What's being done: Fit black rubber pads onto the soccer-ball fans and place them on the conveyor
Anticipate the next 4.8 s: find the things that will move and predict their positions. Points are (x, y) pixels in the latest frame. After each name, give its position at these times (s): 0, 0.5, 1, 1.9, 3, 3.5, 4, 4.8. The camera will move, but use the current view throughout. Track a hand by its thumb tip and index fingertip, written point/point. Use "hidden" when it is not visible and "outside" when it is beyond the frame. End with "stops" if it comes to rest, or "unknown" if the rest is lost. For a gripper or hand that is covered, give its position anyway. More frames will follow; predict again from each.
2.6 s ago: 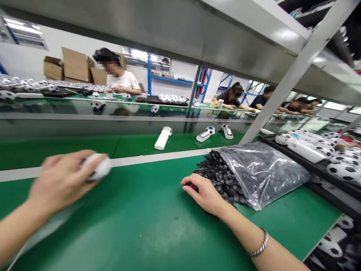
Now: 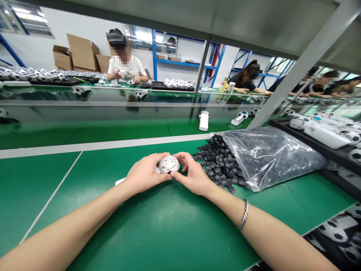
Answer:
white soccer-ball fan: (160, 168) (160, 170) (159, 165) (158, 165) (168, 163) (167, 165) (170, 164) (171, 164)
black rubber pad: hidden hidden hidden (175, 174) (166, 179) hidden hidden hidden
left hand: (171, 175)/(170, 155) (168, 178)/(170, 157) (157, 169)/(174, 156) (178, 178)/(174, 159) (174, 183)/(179, 165) (170, 181)/(176, 165) (173, 175)/(176, 165) (173, 187)/(179, 165)
right hand: (174, 174)/(174, 159) (193, 152)/(192, 153) (189, 161)/(190, 161) (177, 174)/(174, 160) (196, 163)/(195, 162) (190, 162)/(190, 163) (184, 158)/(181, 159) (172, 182)/(176, 174)

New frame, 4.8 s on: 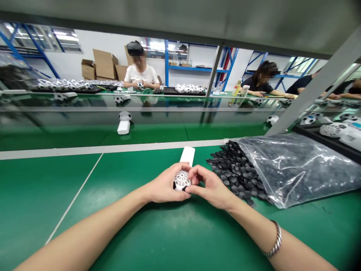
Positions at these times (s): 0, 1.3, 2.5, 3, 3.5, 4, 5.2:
black rubber pad: (185, 187) (187, 187) (176, 181) stops
left hand: (187, 195)/(193, 171) (192, 195)/(193, 167) (184, 185)/(189, 167) (186, 183)/(188, 166) (183, 184)/(188, 167) (184, 184)/(189, 167) (187, 184)/(188, 168)
right hand: (186, 189)/(190, 181) (206, 157)/(210, 161) (217, 169)/(217, 172) (207, 182)/(205, 182) (212, 179)/(208, 181) (194, 180)/(187, 180) (195, 177)/(190, 178)

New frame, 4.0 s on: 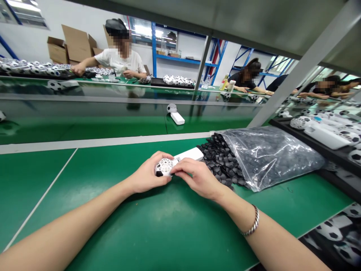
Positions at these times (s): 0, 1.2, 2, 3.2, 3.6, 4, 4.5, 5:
white soccer-ball fan: (176, 162) (176, 162) (176, 163) (176, 161) (175, 162) (174, 160) (174, 160) (161, 156)
left hand: (169, 177)/(174, 160) (172, 177)/(173, 161) (172, 176)/(173, 161) (173, 174)/(173, 162) (171, 175)/(173, 162) (174, 174)/(172, 162) (171, 172)/(172, 160) (147, 143)/(156, 151)
right hand: (178, 172)/(171, 173) (179, 169)/(175, 171) (173, 172)/(178, 170) (172, 169)/(180, 166) (173, 169)/(180, 167) (174, 169)/(181, 165) (171, 166)/(180, 164) (179, 163)/(182, 142)

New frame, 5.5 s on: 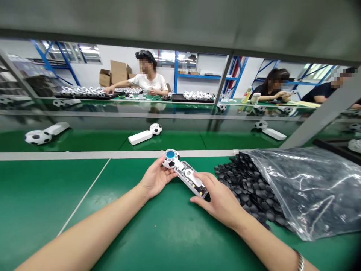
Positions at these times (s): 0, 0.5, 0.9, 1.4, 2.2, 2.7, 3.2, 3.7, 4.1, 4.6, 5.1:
white soccer-ball fan: (185, 173) (186, 172) (184, 171) (185, 170) (183, 173) (184, 172) (184, 173) (184, 173) (184, 157) (199, 131) (217, 134)
white soccer-ball fan: (146, 135) (146, 135) (167, 131) (172, 126) (152, 153) (155, 152) (157, 152) (156, 152) (159, 136) (154, 126) (172, 133)
white soccer-ball fan: (47, 133) (47, 133) (47, 133) (47, 133) (47, 133) (47, 133) (47, 133) (47, 133) (47, 133) (47, 133) (127, 130)
left hand: (166, 155)/(173, 157) (168, 155)/(163, 145) (166, 140)/(160, 128) (167, 131)/(167, 134) (151, 155)/(155, 153) (152, 157)/(155, 153) (154, 157)/(156, 151) (154, 157)/(157, 152) (161, 139)/(163, 138) (157, 133)/(151, 127) (133, 133)/(129, 133)
right hand: (194, 198)/(193, 175) (195, 201)/(190, 180) (195, 202)/(190, 182) (190, 203)/(191, 184) (193, 198)/(192, 185) (192, 197)/(193, 183) (192, 198)/(194, 180) (192, 199)/(192, 175) (191, 172)/(189, 155) (200, 140)/(204, 132) (193, 166)/(193, 148)

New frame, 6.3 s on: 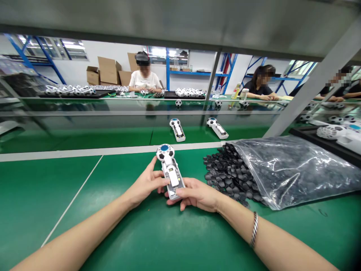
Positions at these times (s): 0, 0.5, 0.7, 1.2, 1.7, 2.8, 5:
white soccer-ball fan: (171, 172) (169, 173) (169, 173) (169, 173) (169, 174) (159, 127) (223, 123)
white soccer-ball fan: (6, 128) (6, 128) (6, 128) (6, 128) (6, 128) (6, 128) (130, 147)
left hand: (171, 180)/(159, 155) (171, 185)/(160, 156) (171, 185)/(160, 156) (172, 185)/(160, 156) (172, 185)/(162, 157) (156, 130)/(149, 126) (116, 136)/(121, 141)
right hand: (176, 192)/(167, 187) (171, 206)/(167, 193) (170, 207)/(168, 193) (170, 207)/(168, 193) (170, 207)/(167, 192) (166, 213)/(166, 203) (185, 180)/(191, 152)

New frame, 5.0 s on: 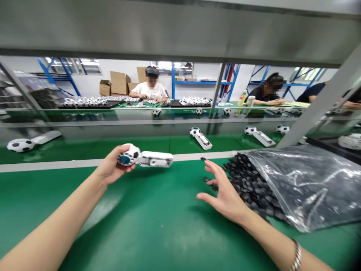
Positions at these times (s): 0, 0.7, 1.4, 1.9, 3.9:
white soccer-ball fan: (144, 158) (188, 188) (186, 187) (185, 187) (178, 139)
left hand: (131, 147)/(135, 151) (192, 205)/(190, 184) (193, 208)/(191, 185) (193, 207)/(191, 186) (118, 135)/(107, 133)
right hand: (200, 194)/(205, 164) (195, 200)/(192, 197) stops

